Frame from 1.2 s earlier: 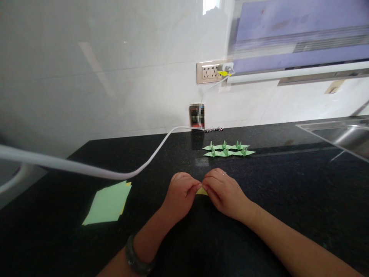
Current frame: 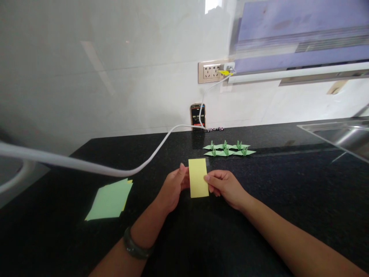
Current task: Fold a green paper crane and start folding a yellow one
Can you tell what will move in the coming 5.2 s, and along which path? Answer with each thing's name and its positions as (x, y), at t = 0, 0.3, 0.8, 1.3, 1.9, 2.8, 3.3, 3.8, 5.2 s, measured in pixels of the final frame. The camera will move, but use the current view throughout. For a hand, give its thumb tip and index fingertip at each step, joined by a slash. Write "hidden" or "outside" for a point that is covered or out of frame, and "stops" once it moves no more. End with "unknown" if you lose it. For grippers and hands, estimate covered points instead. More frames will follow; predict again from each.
yellow origami paper: (198, 178) (190, 180) (192, 179) (196, 179) (196, 182) (196, 183) (197, 184) stops
left hand: (185, 166)/(198, 170) (191, 171)/(196, 174) (192, 172)/(198, 172) (195, 174)/(201, 173) (198, 178)/(201, 177) (198, 177)/(201, 180) (200, 180)/(202, 181) (199, 179)/(202, 181) (202, 181)/(203, 183)
right hand: (206, 177)/(206, 186) (205, 186)/(199, 181) (202, 189)/(199, 191) (203, 181)/(207, 189) (204, 179)/(206, 179) (205, 178)/(205, 181) stops

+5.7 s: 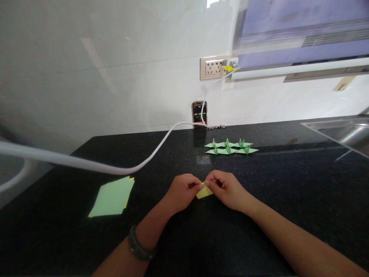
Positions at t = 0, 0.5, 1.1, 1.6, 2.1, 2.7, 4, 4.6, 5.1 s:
yellow origami paper: (204, 190) (201, 182) (199, 179) (203, 185) (199, 180) (200, 186) (207, 186) (206, 191) (198, 182)
left hand: (203, 185)/(204, 189) (199, 179)/(201, 179) (195, 175)/(197, 177) (203, 181)/(203, 184) (197, 175)/(198, 178) (201, 179)/(199, 184) (205, 183)/(204, 189) (203, 182)/(204, 187) (195, 175)/(196, 177)
right hand: (208, 182)/(208, 187) (206, 183)/(208, 181) (206, 190)/(203, 184) (207, 179)/(206, 183) (209, 178)/(208, 182) (209, 182)/(208, 187) (210, 173)/(209, 178) (206, 178)/(206, 185) (208, 179)/(206, 184)

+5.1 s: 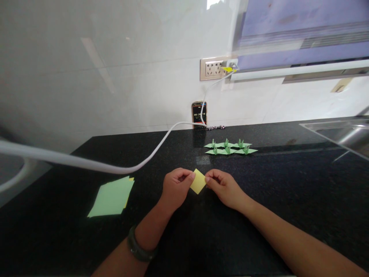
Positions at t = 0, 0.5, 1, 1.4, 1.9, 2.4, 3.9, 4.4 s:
yellow origami paper: (198, 182) (207, 191) (207, 191) (201, 184) (201, 180) (199, 180) (206, 187) (201, 188)
left hand: (194, 174)/(195, 177) (206, 183)/(205, 189) (206, 184)/(206, 188) (199, 178)/(201, 182) (196, 175)/(198, 177) (196, 174)/(197, 178) (201, 178)/(205, 176) (199, 179)/(201, 179)

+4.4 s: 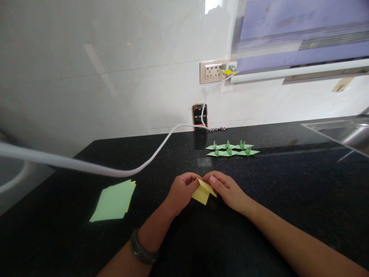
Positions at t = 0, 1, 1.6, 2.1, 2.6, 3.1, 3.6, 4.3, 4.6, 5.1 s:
yellow origami paper: (204, 192) (203, 191) (198, 193) stops
right hand: (209, 183)/(206, 182) (210, 183)/(206, 179) (214, 189)/(202, 186) (214, 192)/(202, 188) (212, 190)/(201, 185) stops

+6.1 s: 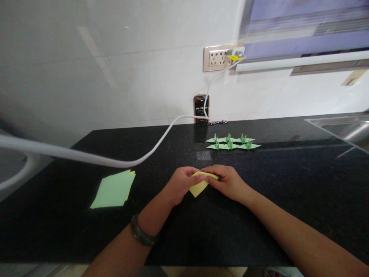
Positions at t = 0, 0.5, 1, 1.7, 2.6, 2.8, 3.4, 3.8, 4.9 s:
yellow origami paper: (200, 183) (200, 182) (201, 186) (196, 176) (202, 169) (206, 173) (203, 180) (200, 181) (198, 184)
left hand: (205, 176)/(206, 176) (199, 167)/(205, 176) (205, 177)/(204, 179) (194, 166)/(194, 169) (199, 169)/(200, 173) (203, 173)/(203, 176) (203, 174)/(206, 177) (199, 172)/(203, 175) (201, 171)/(201, 178)
right hand: (207, 179)/(201, 173) (207, 178)/(203, 178) (207, 179)/(205, 183) (212, 169)/(211, 177) (213, 178)/(205, 176) (215, 165)/(214, 156) (212, 175)/(204, 169) (213, 180)/(201, 176) (209, 189)/(198, 180)

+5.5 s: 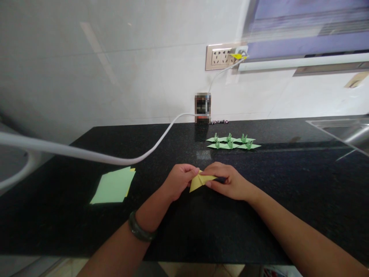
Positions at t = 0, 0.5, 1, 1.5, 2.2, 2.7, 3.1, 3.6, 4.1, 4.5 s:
yellow origami paper: (200, 181) (204, 183) (199, 177) (200, 175) (210, 171) (210, 172) (210, 172) (211, 177) (211, 176) (207, 167)
left hand: (202, 170)/(202, 175) (205, 176)/(206, 181) (198, 167)/(200, 174) (197, 167)/(198, 171) (205, 172)/(203, 176) (205, 174)/(204, 179) (205, 174)/(205, 180) (205, 177)/(203, 184) (206, 176)/(204, 184) (204, 173)/(202, 179)
right hand: (208, 183)/(201, 175) (208, 177)/(207, 179) (215, 175)/(215, 177) (218, 171)/(217, 175) (208, 169)/(209, 172) (207, 172)/(209, 178) (206, 173)/(206, 178) (207, 174)/(206, 171) (226, 151)/(223, 157) (202, 175)/(205, 182)

